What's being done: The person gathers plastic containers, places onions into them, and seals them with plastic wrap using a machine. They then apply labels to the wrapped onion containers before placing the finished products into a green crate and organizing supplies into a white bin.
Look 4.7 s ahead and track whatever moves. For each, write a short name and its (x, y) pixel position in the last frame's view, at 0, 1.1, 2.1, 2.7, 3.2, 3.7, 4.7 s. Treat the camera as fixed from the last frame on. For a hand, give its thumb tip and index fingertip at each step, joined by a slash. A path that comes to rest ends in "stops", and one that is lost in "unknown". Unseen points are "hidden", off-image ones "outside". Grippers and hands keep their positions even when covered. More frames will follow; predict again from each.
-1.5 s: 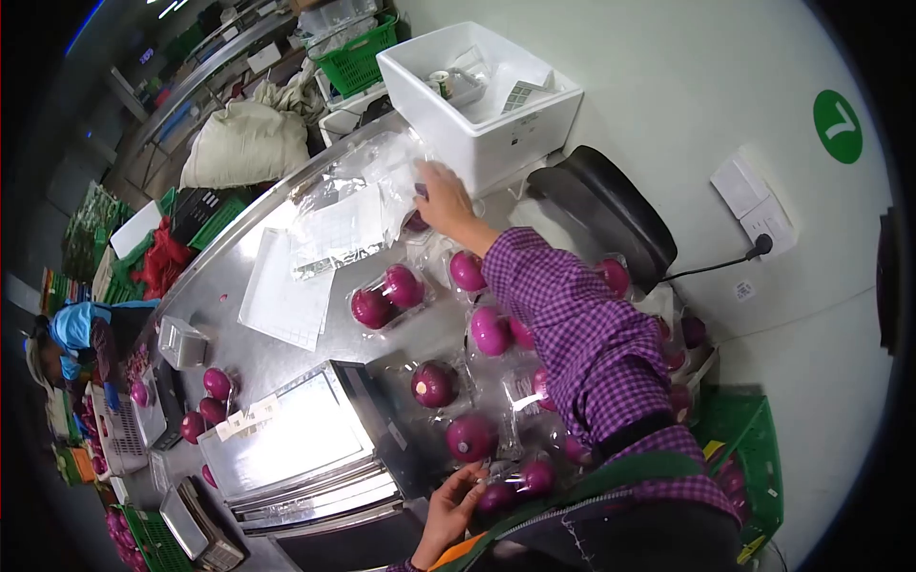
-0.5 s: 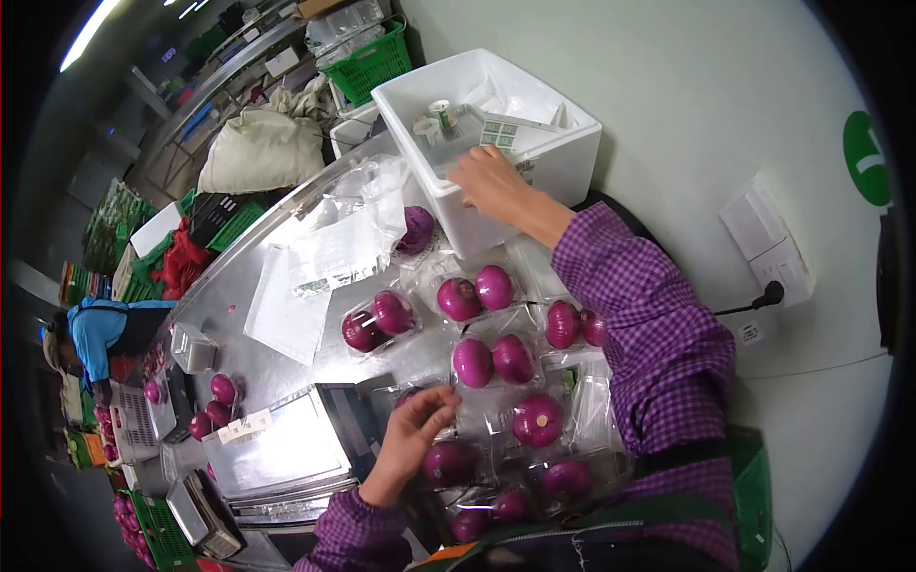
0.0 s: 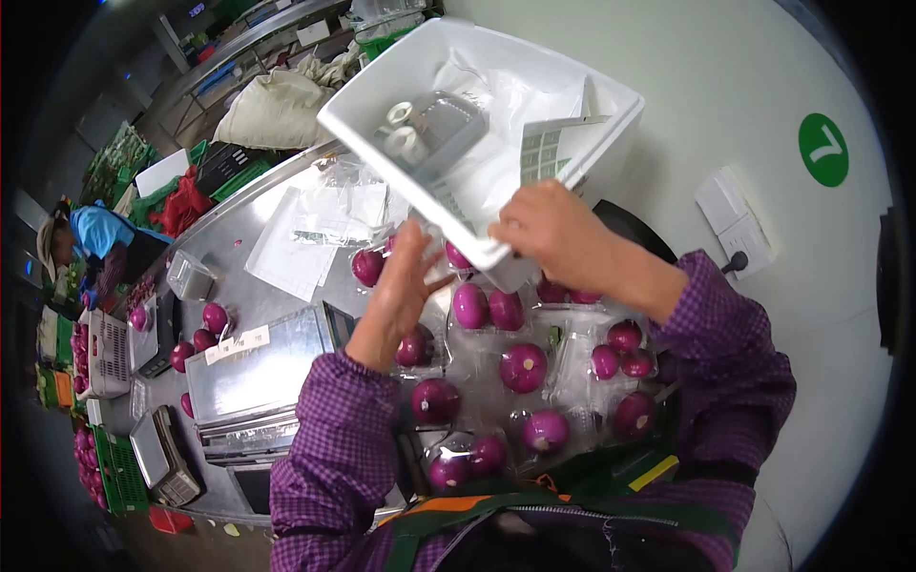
white foam bin: (479, 143) (340, 281) (505, 366) (479, 355) (480, 351) (479, 356) (469, 374)
roll of green and white labels: hidden (417, 297) (417, 297) (417, 297) (417, 297) (413, 299) (423, 446)
thin label roll: (401, 116) (401, 116) (401, 116) (430, 287) (428, 283) (422, 288) (411, 297)
left hand: (412, 228)/(425, 225) (356, 349)/(293, 316) (447, 427)/(416, 377) (451, 428)/(412, 379) (453, 427)/(412, 378) (452, 426)/(413, 378) (428, 453)/(424, 407)
right hand: (521, 247)/(506, 236) (518, 449)/(488, 445) (474, 308)/(435, 283) (451, 288)/(422, 270) (444, 289)/(418, 268) (418, 312)/(394, 288) (434, 294)/(419, 288)

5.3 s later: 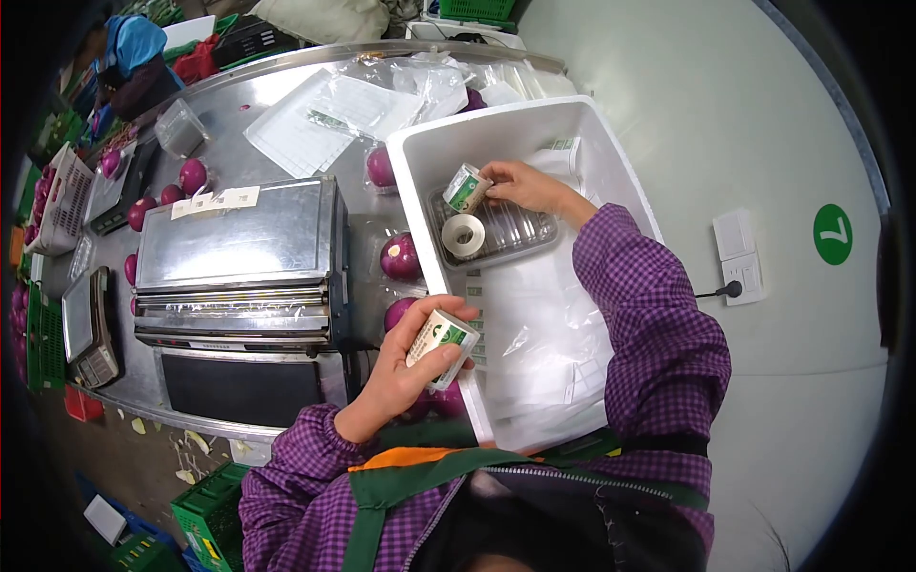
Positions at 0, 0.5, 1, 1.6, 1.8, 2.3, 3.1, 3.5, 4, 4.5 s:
white foam bin: (527, 275) (527, 275) (527, 275) (527, 275) (527, 275) (527, 275) (567, 284) (586, 211) (596, 55) (544, 81)
roll of green and white labels: (442, 346) (442, 347) (444, 345) (444, 346) (443, 346) (447, 346) (425, 341) (416, 370) (434, 369) (448, 366)
thick label roll: (462, 236) (462, 236) (463, 236) (470, 222) (470, 222) (466, 236) (487, 240) (487, 240) hidden hidden
left hand: (455, 349)/(459, 301) (453, 349)/(458, 301) (455, 348)/(459, 300) (455, 346)/(459, 299) (454, 346)/(459, 299) (459, 347)/(462, 299) (413, 326)/(432, 292) (416, 366)/(422, 341) (440, 370)/(443, 349) (453, 370)/(453, 354)
right hand: (486, 192)/(475, 185) (483, 193)/(472, 186) (479, 244)/(469, 230) (492, 225)/(484, 214) (491, 225)/(484, 215) (498, 259)/(479, 235) (609, 425)/(594, 413) (665, 332)/(651, 312) (611, 93)/(611, 68) (579, 120)/(578, 94)

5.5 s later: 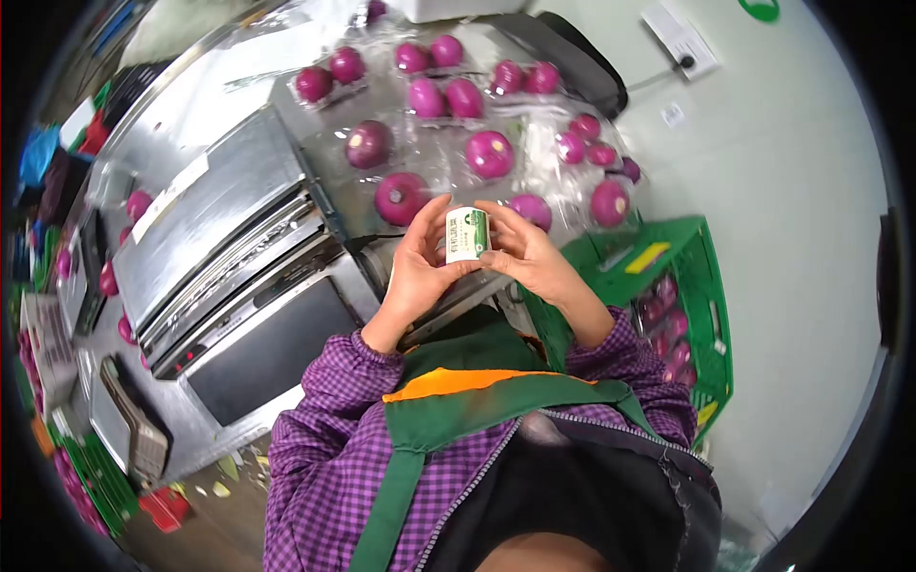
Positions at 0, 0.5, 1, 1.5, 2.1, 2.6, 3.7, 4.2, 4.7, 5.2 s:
roll of green and white labels: (467, 236) (501, 288) (581, 358) (602, 433) (601, 420) (596, 409) (600, 431) (587, 443) (543, 422) (548, 420)
green crate of packed onions: (661, 315) (661, 315) (661, 315) (661, 315) (661, 315) (661, 315) (661, 315) (661, 315) (661, 315) (643, 336)
green and white label sticker: hidden hidden hidden hidden hidden hidden (624, 408) (614, 428) (576, 406) (581, 402)
left hand: (477, 261)/(451, 197) (487, 269)/(514, 254) (582, 373)/(584, 340) (598, 452)/(613, 409) (593, 442)/(615, 402) (598, 406)/(592, 386) (619, 404)/(615, 411) (606, 423)/(602, 429) (564, 393)/(567, 401) (568, 391)/(569, 400)
right hand: (483, 257)/(477, 209) (514, 294)/(517, 279) (594, 372)/(589, 370) (610, 438)/(620, 427) (610, 431)/(620, 426) (604, 422)/(613, 421) (631, 417)/(626, 414) (626, 419)/(627, 411) (626, 375)/(629, 370) (622, 382)/(633, 373)

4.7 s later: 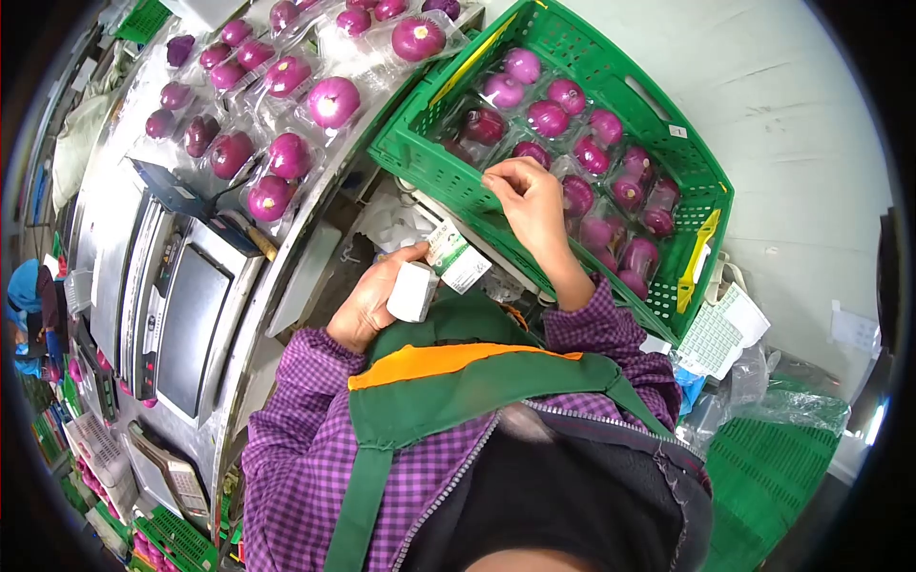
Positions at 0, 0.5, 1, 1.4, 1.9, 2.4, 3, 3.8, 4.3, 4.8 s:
roll of green and white labels: (414, 289) (402, 281) (428, 265) (446, 266) (443, 252) (423, 265) (410, 236) (363, 280) (439, 322) (440, 330)
green and white label sticker: (457, 256) (443, 244) (510, 167) (474, 134) stops
white backing paper strip: hidden hidden hidden hidden hidden hidden hidden (450, 313) (465, 333) (479, 353)
left hand: (420, 243)/(439, 253) (407, 235)/(422, 247) (426, 208)/(451, 211) (431, 234)/(445, 228) (426, 228)/(439, 221) (423, 267)/(425, 240) (402, 238)/(422, 218) (379, 288)/(372, 264) (449, 341)/(439, 315) (449, 351)/(445, 325)
right hand: (488, 183)/(491, 175) (486, 194)/(497, 176) (521, 163)/(521, 163) (481, 127)/(483, 125) (475, 128)/(479, 122) (485, 134)/(469, 110) (449, 252)/(434, 204) (523, 340)/(526, 333) (516, 357)/(516, 334) (487, 351)/(485, 339)

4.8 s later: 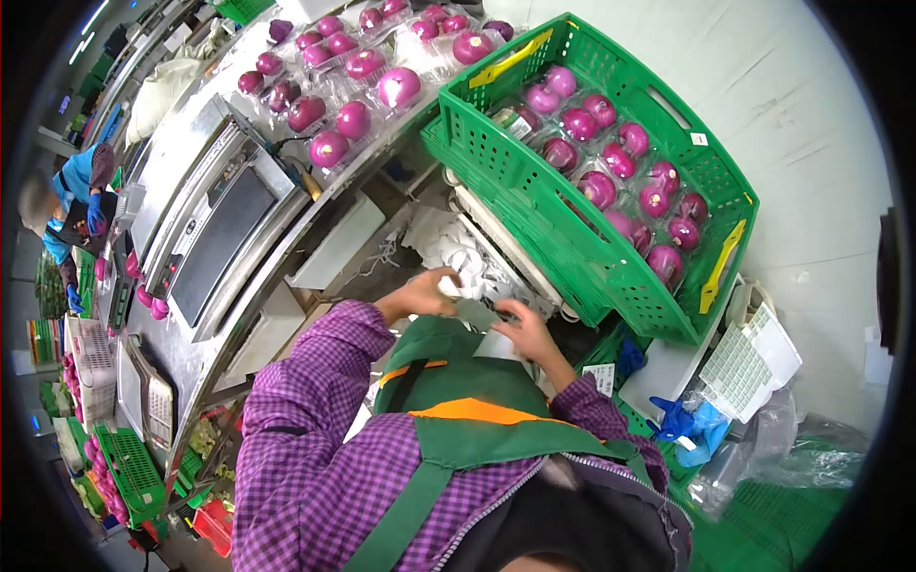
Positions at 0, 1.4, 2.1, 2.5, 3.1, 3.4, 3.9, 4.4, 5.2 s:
roll of green and white labels: (449, 289) (369, 239) (421, 218) (457, 220) (467, 196) (510, 206) (462, 215) (540, 244) (525, 236)
green and white label sticker: hidden hidden hidden hidden hidden hidden (538, 207) (549, 165) (552, 161)
white backing paper strip: (484, 323) (473, 322) (441, 276) (431, 255) (418, 227) stops
left hand: (453, 310)/(456, 288) (383, 250)/(381, 233) (413, 186)/(408, 189) (431, 191)/(454, 215) (450, 179)/(463, 181) (488, 192)/(504, 194) (449, 202)/(462, 201) (529, 239)/(551, 246) (521, 228)/(534, 235)
right hand: (493, 324)/(494, 314) (558, 376)/(562, 375) (454, 251)/(466, 238) (468, 206)/(477, 203) (483, 196)/(482, 177) (534, 213)/(525, 200) (573, 180)/(569, 174) (547, 151)/(543, 136) (579, 164)/(569, 143)

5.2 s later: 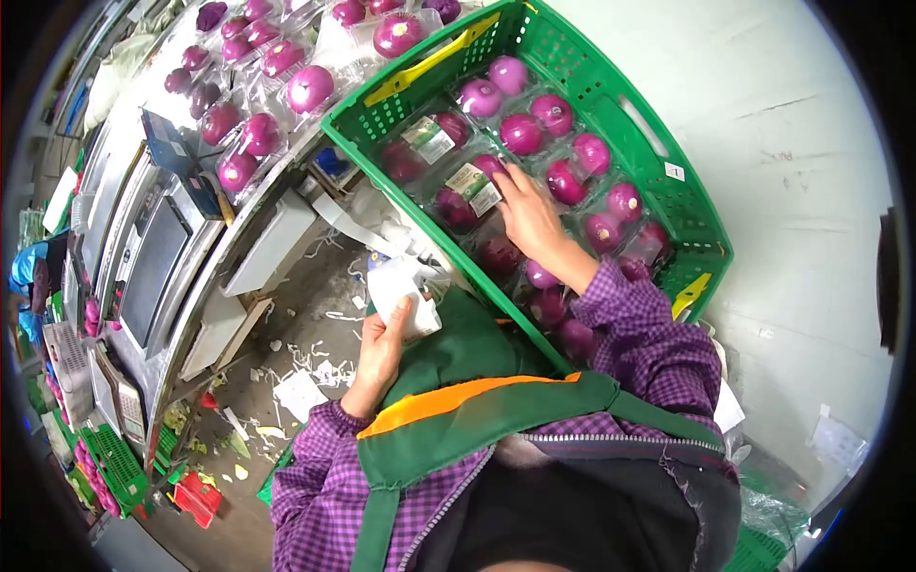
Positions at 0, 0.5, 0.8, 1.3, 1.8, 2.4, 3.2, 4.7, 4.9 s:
roll of green and white labels: (412, 307) (422, 307) (418, 312) (432, 316) (393, 307) (438, 343) (447, 341) (443, 352) (397, 329)
green and white label sticker: hidden hidden hidden hidden (524, 239) (514, 234) (514, 235) (547, 261) (547, 261)
green and white label sticker: hidden hidden hidden hidden hidden hidden hidden (462, 379) (526, 347)
left hand: (405, 302)/(426, 302) (402, 289)/(421, 280) (405, 294)/(423, 280) (425, 302)/(447, 294) (379, 287)/(399, 284) (433, 316)/(451, 320) (449, 319)/(464, 323) (413, 317)/(439, 314) (355, 309)/(379, 294)
right hand: (501, 204)/(491, 176) (452, 291)/(435, 250) (449, 327)/(424, 295) (463, 337)/(454, 323) (518, 225)/(515, 211) (536, 233)/(536, 221) (528, 241)/(508, 218) (476, 385)/(473, 378) (550, 331)/(549, 330)

